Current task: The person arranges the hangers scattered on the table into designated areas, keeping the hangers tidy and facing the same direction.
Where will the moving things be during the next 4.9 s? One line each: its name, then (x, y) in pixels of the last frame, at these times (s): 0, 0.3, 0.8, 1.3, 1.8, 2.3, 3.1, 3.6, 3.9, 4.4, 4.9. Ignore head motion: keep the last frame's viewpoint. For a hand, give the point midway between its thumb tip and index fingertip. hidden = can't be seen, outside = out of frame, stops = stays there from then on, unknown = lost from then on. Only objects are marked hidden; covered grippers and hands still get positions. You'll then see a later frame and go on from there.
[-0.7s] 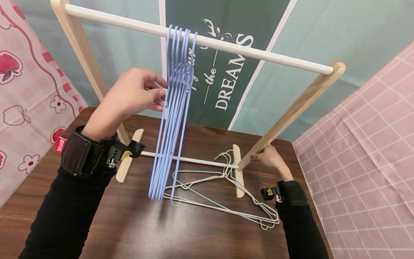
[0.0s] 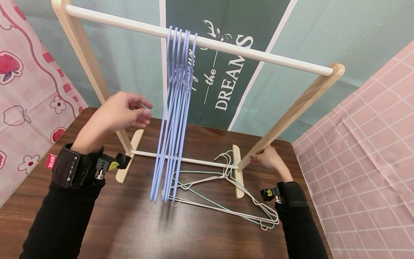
left hand: (153, 110) (150, 122) (141, 136) (134, 148) (133, 154) (126, 150) (126, 136) (127, 131) (127, 132) stops

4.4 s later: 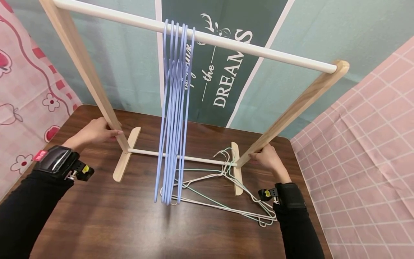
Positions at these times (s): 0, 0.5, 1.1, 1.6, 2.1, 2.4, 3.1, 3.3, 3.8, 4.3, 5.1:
right hand: (257, 151) (257, 152) (257, 156) (252, 168) (241, 175) (237, 179) (230, 178) stops

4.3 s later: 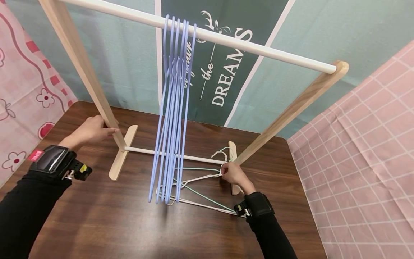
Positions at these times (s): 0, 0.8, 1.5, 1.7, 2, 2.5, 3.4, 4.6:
white wire hanger: (215, 189) (215, 190) (214, 191) (214, 191) (213, 190) (214, 186) (221, 173) (228, 165)
right hand: (229, 178) (229, 179) (227, 181) (227, 181) (227, 181) (227, 175) (232, 163) (234, 147)

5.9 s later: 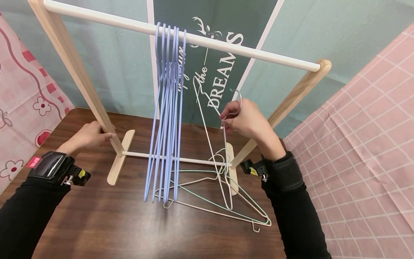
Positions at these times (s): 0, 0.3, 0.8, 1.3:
white wire hanger: (216, 140) (217, 131) (216, 118) (207, 111)
right hand: (227, 121) (227, 112) (227, 97) (216, 81)

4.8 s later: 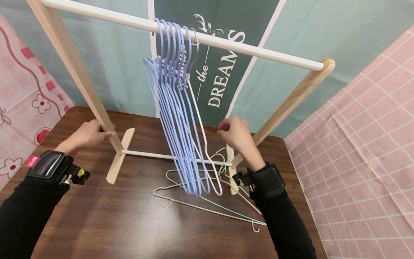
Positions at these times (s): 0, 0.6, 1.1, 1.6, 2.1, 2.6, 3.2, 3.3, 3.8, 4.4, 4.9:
beige plastic hanger: (213, 196) (213, 196) (213, 196) (213, 196) (213, 195) (213, 195) (213, 195) (213, 195) (212, 193) (210, 189) (210, 186)

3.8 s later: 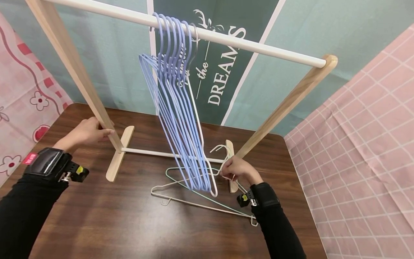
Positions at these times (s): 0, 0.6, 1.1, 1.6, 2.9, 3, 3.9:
beige plastic hanger: (212, 191) (210, 187) (210, 184) (211, 181) (218, 170) (218, 170) (223, 161)
right hand: (227, 176) (223, 172) (223, 170) (223, 168) (230, 157) (230, 157) (234, 151)

